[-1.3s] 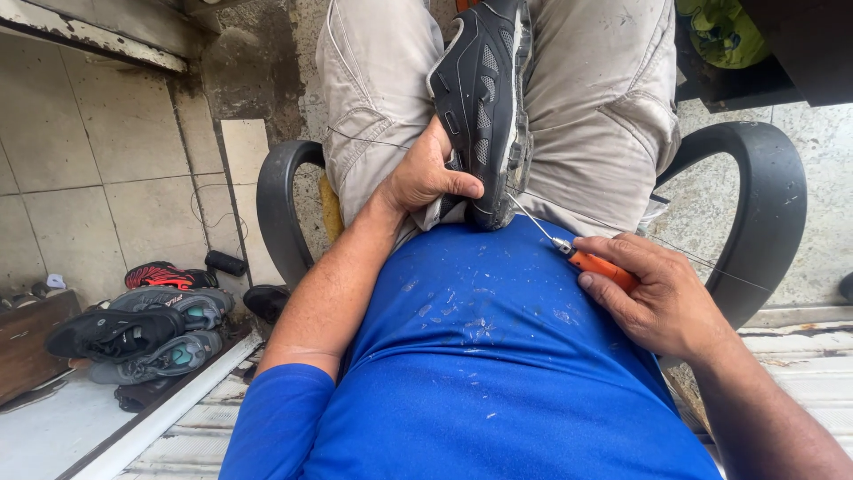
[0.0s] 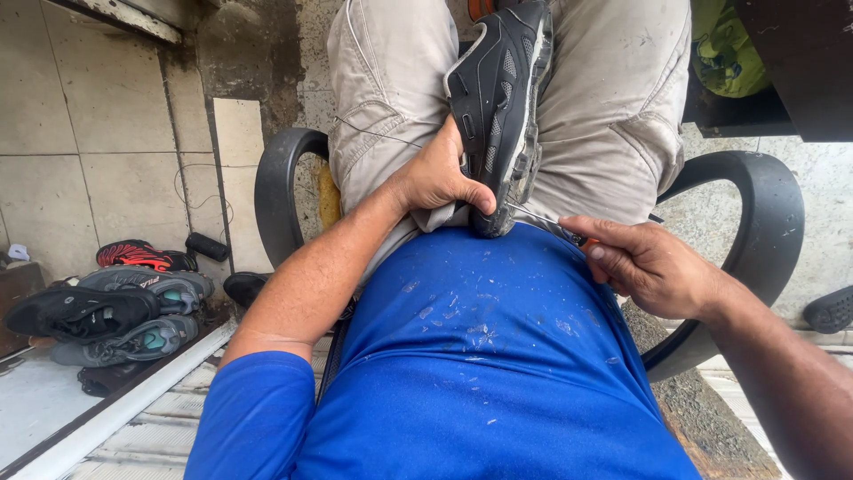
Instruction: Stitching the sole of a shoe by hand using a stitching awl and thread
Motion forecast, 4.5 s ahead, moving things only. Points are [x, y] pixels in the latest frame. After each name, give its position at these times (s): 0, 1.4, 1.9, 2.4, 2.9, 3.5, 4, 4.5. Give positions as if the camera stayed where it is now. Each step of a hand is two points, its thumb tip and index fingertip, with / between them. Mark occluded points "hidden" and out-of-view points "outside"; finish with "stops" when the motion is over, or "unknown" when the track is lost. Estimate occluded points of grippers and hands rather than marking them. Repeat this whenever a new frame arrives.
black cycling shoe: [501, 117] [498, 117] [498, 118] [496, 118] [492, 116] [492, 115] [501, 116] [534, 116]
orange-handled stitching awl: [581, 241] [585, 249] [581, 253] [566, 241] [567, 242] [564, 237] [613, 235] [651, 249]
left hand: [494, 209]/[487, 107] [488, 208]/[499, 132] [493, 211]/[514, 158] [508, 203]/[520, 153] [503, 205]/[517, 153] [497, 202]/[511, 147] [514, 196]/[524, 144] [532, 193]/[545, 175]
right hand: [596, 252]/[560, 225] [578, 272]/[554, 214] [589, 272]/[573, 240] [574, 266]/[553, 238] [564, 256]/[548, 228] [565, 251]/[546, 224] [614, 255]/[596, 224] [657, 272]/[640, 231]

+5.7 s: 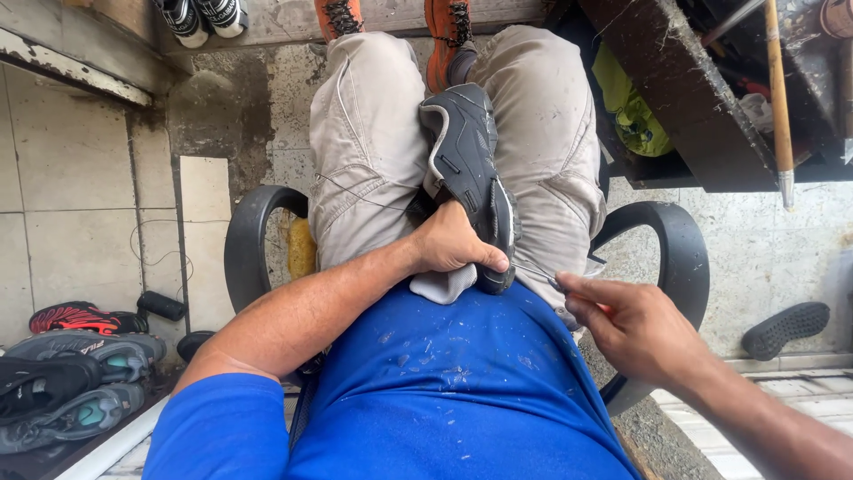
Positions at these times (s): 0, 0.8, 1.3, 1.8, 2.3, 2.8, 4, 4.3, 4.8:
black cycling shoe: [469, 180] [491, 146] [495, 150] [503, 137] [494, 135] [490, 144] [490, 166] stops
orange-handled stitching awl: [573, 293] hidden hidden [641, 183] [638, 180] [630, 184] [689, 228] [697, 232] [706, 247]
thin black thread: [363, 197] [579, 218] [579, 215] [482, 150] [403, 138] [351, 142] [582, 261] [570, 261] [576, 269]
left hand: [508, 263]/[493, 228] [527, 152]/[540, 162] [484, 150]/[483, 158] [460, 149]/[454, 155] [263, 109]/[282, 126] [521, 192]/[492, 197] [509, 190]/[534, 196] [511, 198]/[536, 193] [519, 218]/[543, 211]
right hand: [574, 304]/[558, 275] [579, 173]/[571, 180] [577, 154]/[576, 154] [526, 205]/[541, 153] [523, 208]/[537, 159] [516, 238]/[520, 205] [592, 221]/[576, 224] [570, 221]/[563, 223] [613, 225]/[578, 222]

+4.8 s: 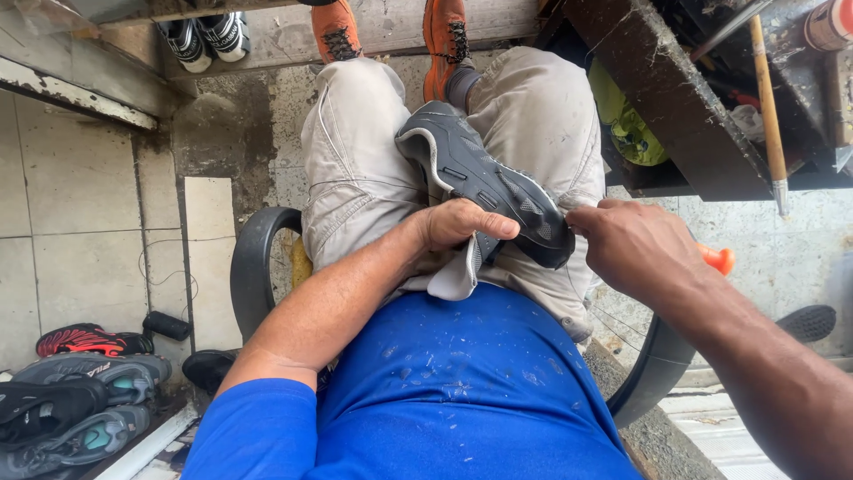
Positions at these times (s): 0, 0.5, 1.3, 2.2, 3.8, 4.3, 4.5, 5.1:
black cycling shoe: [488, 184] [478, 178] [478, 169] [472, 173] [474, 175] [466, 169] stops
orange-handled stitching awl: [701, 256] [657, 222] hidden [519, 273] stops
thin black thread: [573, 280] [562, 259] [561, 235] [563, 190] [656, 203] [661, 221] [342, 178] [534, 202]
left hand: [517, 231]/[540, 223] [492, 183]/[503, 178] [489, 163]/[489, 164] [479, 163]/[492, 168] [481, 139]/[473, 173] [262, 170]/[254, 164] [272, 182]/[258, 156] [371, 208]/[362, 213]
right hand: [610, 235]/[575, 233] [569, 222]/[554, 211] [555, 308]/[553, 276] [597, 194]/[597, 152] [793, 233]/[812, 208] unknown

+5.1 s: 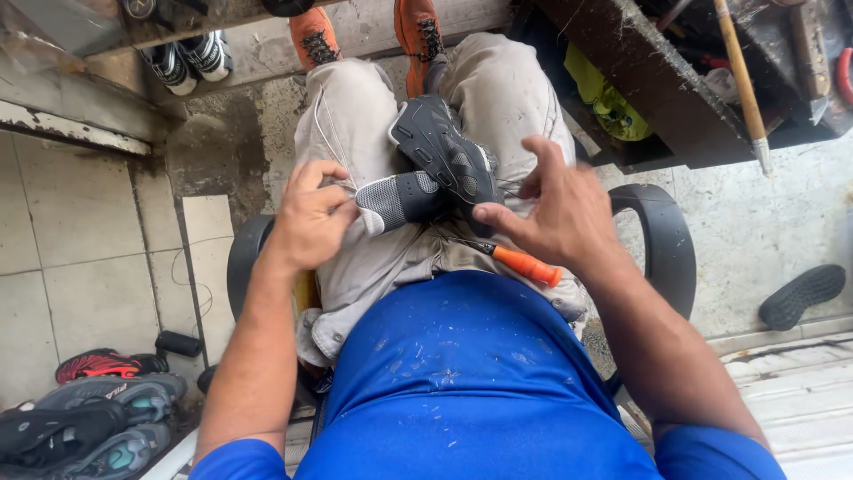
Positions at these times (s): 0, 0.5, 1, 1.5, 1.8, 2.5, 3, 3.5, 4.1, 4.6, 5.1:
black cycling shoe: [445, 157] [445, 157] [447, 160] [453, 160] [444, 169] [442, 191] stops
orange-handled stitching awl: [509, 257] [509, 257] [509, 257] [546, 275] [618, 304] [561, 304] [567, 294] [551, 287] [531, 284] stops
thin black thread: [513, 184] [304, 193] [369, 181] [523, 235] stops
left hand: [357, 206]/[349, 212] [208, 154]/[201, 195] [346, 170]/[347, 161] [425, 173]/[442, 161] [465, 210]/[454, 162] [459, 256]/[444, 187] [462, 265]/[441, 187] stops
right hand: [480, 213]/[530, 143] [481, 205]/[512, 177] [499, 223]/[527, 189] [545, 284]/[545, 266] [627, 340]/[624, 297] [565, 326]/[559, 293] [596, 332]/[559, 291] [567, 325]/[540, 280] [558, 318]/[529, 283] [550, 318]/[524, 282] [546, 314]/[520, 282]

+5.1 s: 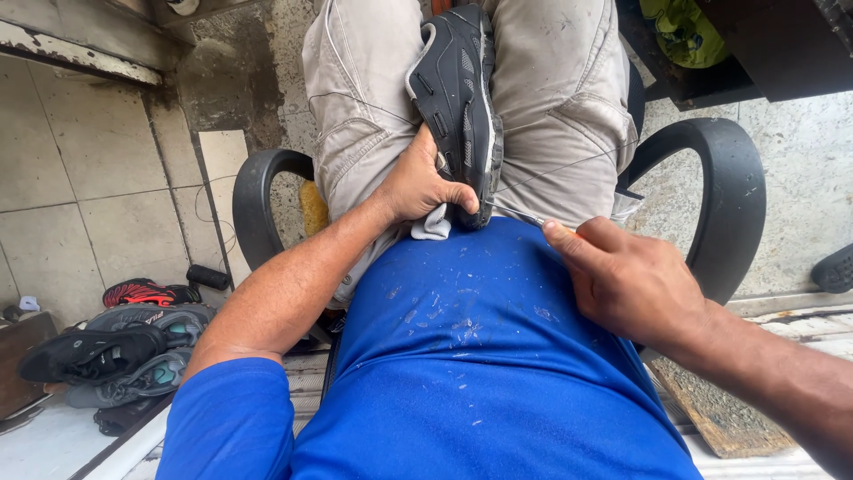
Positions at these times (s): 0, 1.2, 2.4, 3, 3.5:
black cycling shoe: [457, 115] [459, 115] [458, 112] [489, 114] [490, 124]
orange-handled stitching awl: [552, 228] [559, 241] [550, 230] [624, 254] [625, 265]
left hand: [479, 207]/[460, 112] [477, 199]/[465, 119] [477, 200]/[465, 119] [485, 182]/[493, 154] [504, 225]/[526, 198]
right hand: [573, 265]/[546, 228] [568, 261]/[549, 240] [569, 258]/[539, 230] [649, 276]/[619, 242] [634, 282]/[618, 256]

